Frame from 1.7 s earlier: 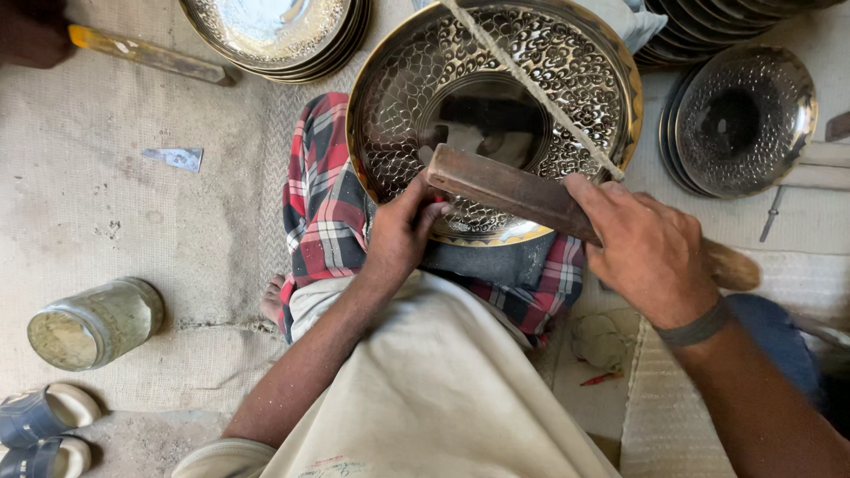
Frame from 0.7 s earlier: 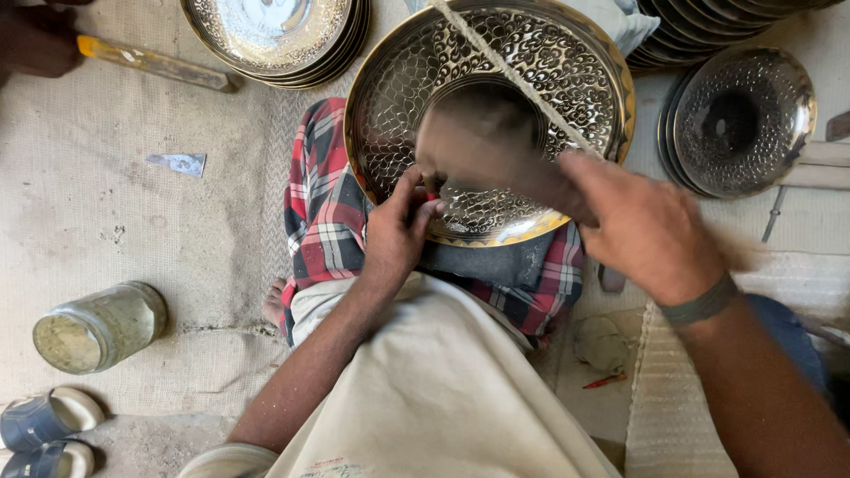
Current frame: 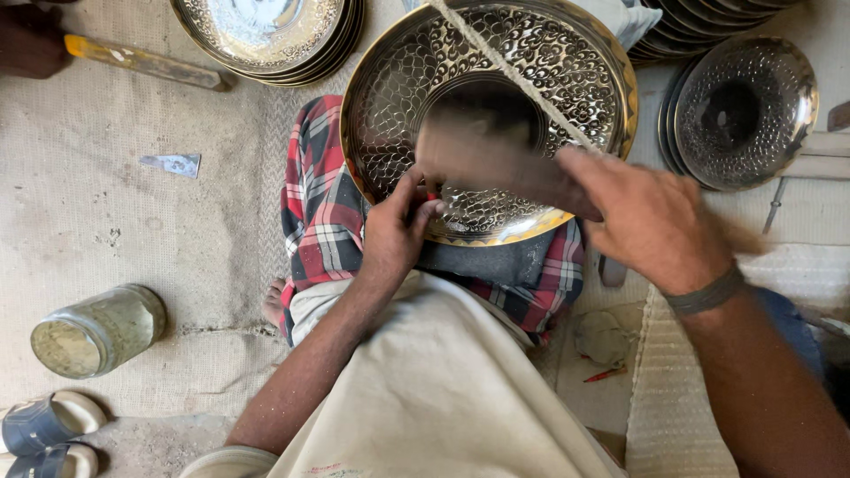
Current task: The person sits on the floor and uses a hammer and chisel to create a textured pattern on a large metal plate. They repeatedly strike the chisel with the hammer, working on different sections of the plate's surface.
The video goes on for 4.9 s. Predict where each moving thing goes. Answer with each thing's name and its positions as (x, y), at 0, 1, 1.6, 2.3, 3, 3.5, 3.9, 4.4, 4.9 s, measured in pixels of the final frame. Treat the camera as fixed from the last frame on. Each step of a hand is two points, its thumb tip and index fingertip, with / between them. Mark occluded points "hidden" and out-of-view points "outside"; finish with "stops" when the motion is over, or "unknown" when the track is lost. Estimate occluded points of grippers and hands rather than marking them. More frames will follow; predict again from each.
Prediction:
wooden mallet stick: (564, 189) (555, 186) (568, 163) (549, 177) (554, 191) (578, 207) (562, 194) (616, 197) (636, 241)
small chisel with red band: (432, 190) (434, 186) (435, 185) (438, 187) (441, 190) (444, 196) (420, 185) (418, 145) (478, 172)
large patterned metal plate with gold rim: (487, 118) (487, 118) (487, 118) (487, 118) (487, 118) (487, 118) (487, 118) (505, 113) (508, 114)
left hand: (437, 205)/(428, 166) (444, 205)/(430, 166) (442, 206)/(434, 166) (444, 206)/(432, 165) (446, 208)/(438, 173) (447, 210)/(440, 171) (420, 185)/(420, 156) (429, 166)/(425, 128) (480, 194)/(482, 149)
right hand: (583, 213)/(572, 140) (576, 223)/(570, 146) (583, 214)/(585, 141) (572, 233)/(570, 160) (580, 231)/(572, 162) (586, 236)/(585, 161) (584, 239)/(597, 168) (568, 213)/(621, 184) (569, 271)/(622, 246)

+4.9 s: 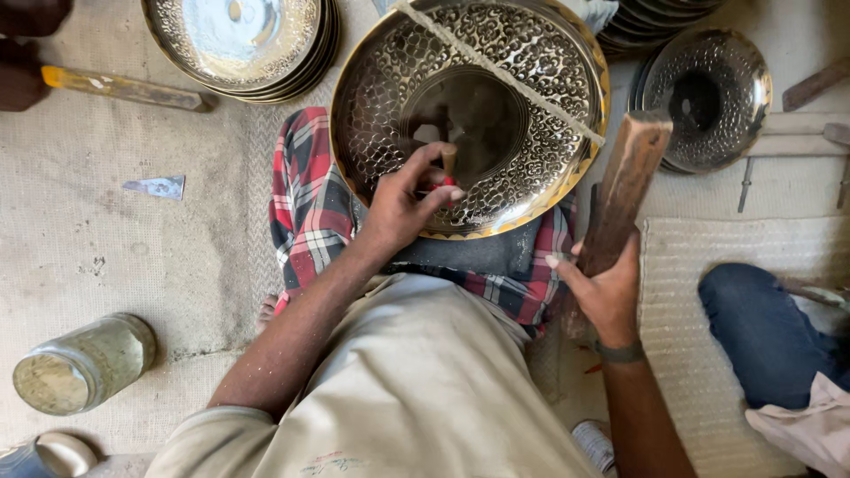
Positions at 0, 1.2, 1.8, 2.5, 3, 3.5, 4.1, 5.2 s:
wooden mallet stick: (611, 219) (584, 216) (603, 206) (605, 206) (575, 221) (613, 214) (577, 235) (591, 243)
small chisel with red band: (449, 170) (466, 186) (471, 182) (474, 183) (472, 187) stops
left hand: (454, 192)/(450, 148) (468, 202)/(470, 161) (469, 204)/(475, 162) (471, 204)/(480, 164) (470, 206)/(482, 168) (468, 206)/(484, 167) (467, 209)/(483, 169) (458, 202)/(487, 176)
right hand: (551, 257)/(598, 226) (591, 245)/(610, 183) (594, 255)/(610, 196) (589, 248)/(610, 197) (587, 254)/(604, 202) (590, 258)/(610, 205) (586, 268)/(606, 216) (570, 274)/(598, 231)

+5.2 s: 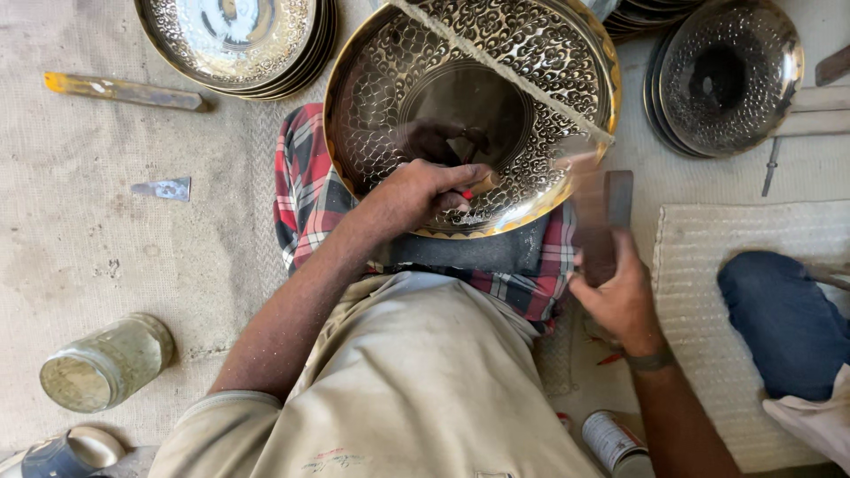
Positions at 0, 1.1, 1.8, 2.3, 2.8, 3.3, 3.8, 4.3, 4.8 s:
wooden mallet stick: (595, 239) (570, 238) (578, 231) (591, 222) (594, 227) (568, 223) (620, 188) (575, 209) (576, 213)
small chisel with red band: (475, 189) (467, 187) (463, 188) (461, 187) (463, 186) (460, 175) stops
left hand: (457, 199)/(486, 171) (460, 205)/(477, 167) (458, 207)/(472, 164) (452, 202)/(473, 167) (451, 203)/(475, 165) (459, 195)/(470, 156) stops
right hand: (573, 271)/(601, 227) (575, 278)/(598, 230) (579, 260)/(605, 210) (577, 260)/(593, 212) (572, 263)/(596, 218) (564, 258)/(589, 209) (580, 229)/(603, 181) (584, 240)/(613, 188) (580, 254)/(605, 202)

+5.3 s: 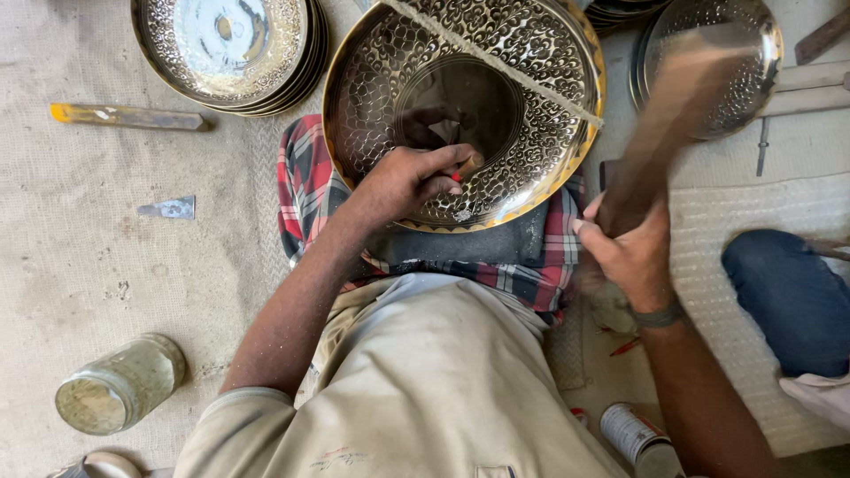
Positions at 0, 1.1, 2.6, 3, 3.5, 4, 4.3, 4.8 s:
wooden mallet stick: (637, 179) (638, 182) (596, 189) (587, 193) (607, 188) (658, 127) (601, 99) (615, 124)
small chisel with red band: (465, 170) (467, 159) (466, 168) (467, 171) (470, 168) (585, 278) (682, 329) (732, 334)
left hand: (456, 192)/(470, 152) (464, 184)/(467, 142) (469, 186)/(476, 151) (466, 185)/(481, 149) (466, 188)/(482, 152) (577, 294)/(609, 261) (656, 355)/(715, 333) (693, 391)/(741, 344)
right hand: (579, 221)/(600, 180) (584, 220)/(620, 168) (600, 233)/(624, 175) (591, 215)/(615, 162) (600, 234)/(614, 176) (614, 159)/(660, 122) (576, 132)/(611, 121) (577, 136)/(598, 122)

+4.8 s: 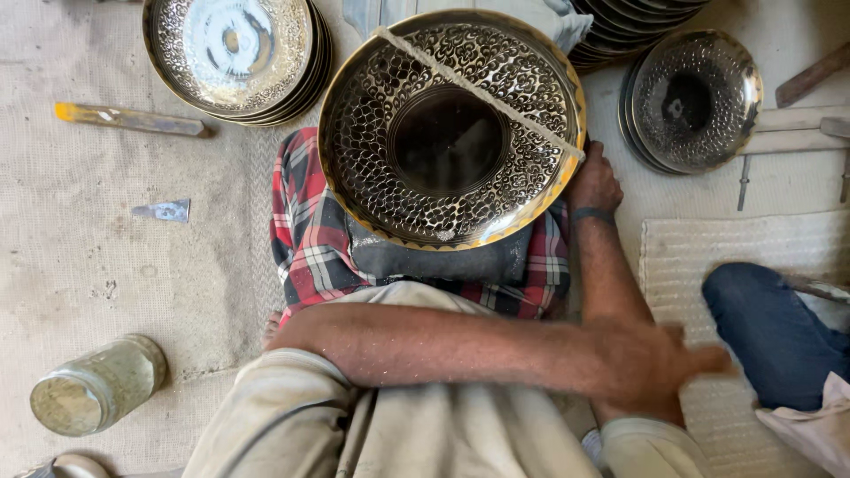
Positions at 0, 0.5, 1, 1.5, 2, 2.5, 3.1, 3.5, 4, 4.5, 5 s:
wooden mallet stick: (609, 153) (624, 183) (598, 157) (537, 216) (514, 191) (520, 176) (546, 198) (548, 198) (530, 143) (545, 143) (524, 176)
small chisel with red band: (711, 361) (299, 97) (309, 99) (404, 202) (416, 205) stops
left hand: (672, 415)/(719, 372) (333, 132)/(334, 110) (316, 106)/(302, 72) (418, 216)/(398, 184) (425, 221)/(406, 188) stops
right hand: (571, 161)/(591, 149) (574, 204)/(611, 174) (544, 188)/(591, 147) (534, 259)/(550, 196) (532, 219)/(515, 150) (548, 199)/(534, 136) (552, 217)/(533, 154) (563, 230)/(540, 160) (552, 198)/(527, 128) (549, 206)/(520, 137) (553, 210)/(523, 140)

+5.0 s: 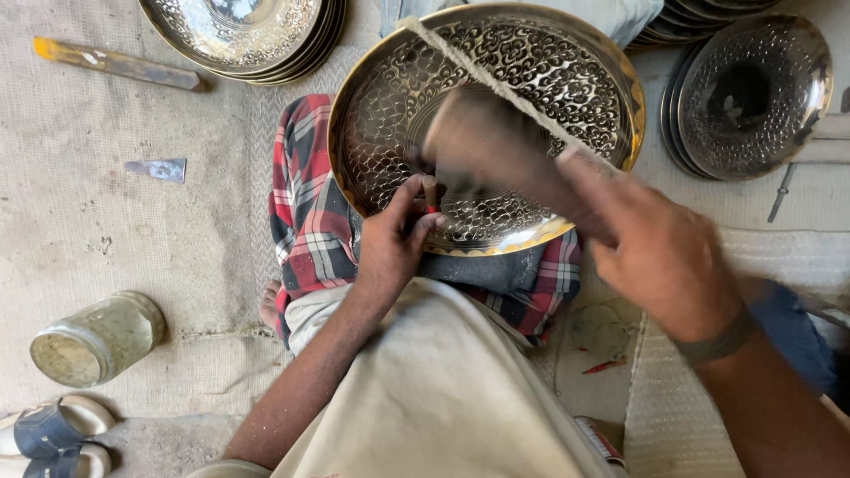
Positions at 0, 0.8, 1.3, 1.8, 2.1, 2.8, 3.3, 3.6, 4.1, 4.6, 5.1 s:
wooden mallet stick: (560, 193) (579, 222) (582, 222) (548, 205) (553, 192) (571, 182) (571, 147) (558, 168) (580, 155) (604, 216) (567, 193)
right hand: (585, 232)/(568, 156) (587, 242)/(562, 168) (592, 250)/(567, 171) (558, 234)/(551, 156) (577, 219)/(552, 144) (582, 221)/(574, 137) (599, 204)/(547, 148) (577, 210)/(558, 139) (583, 216)/(552, 149) (585, 231)/(566, 152) (589, 236)/(561, 165)

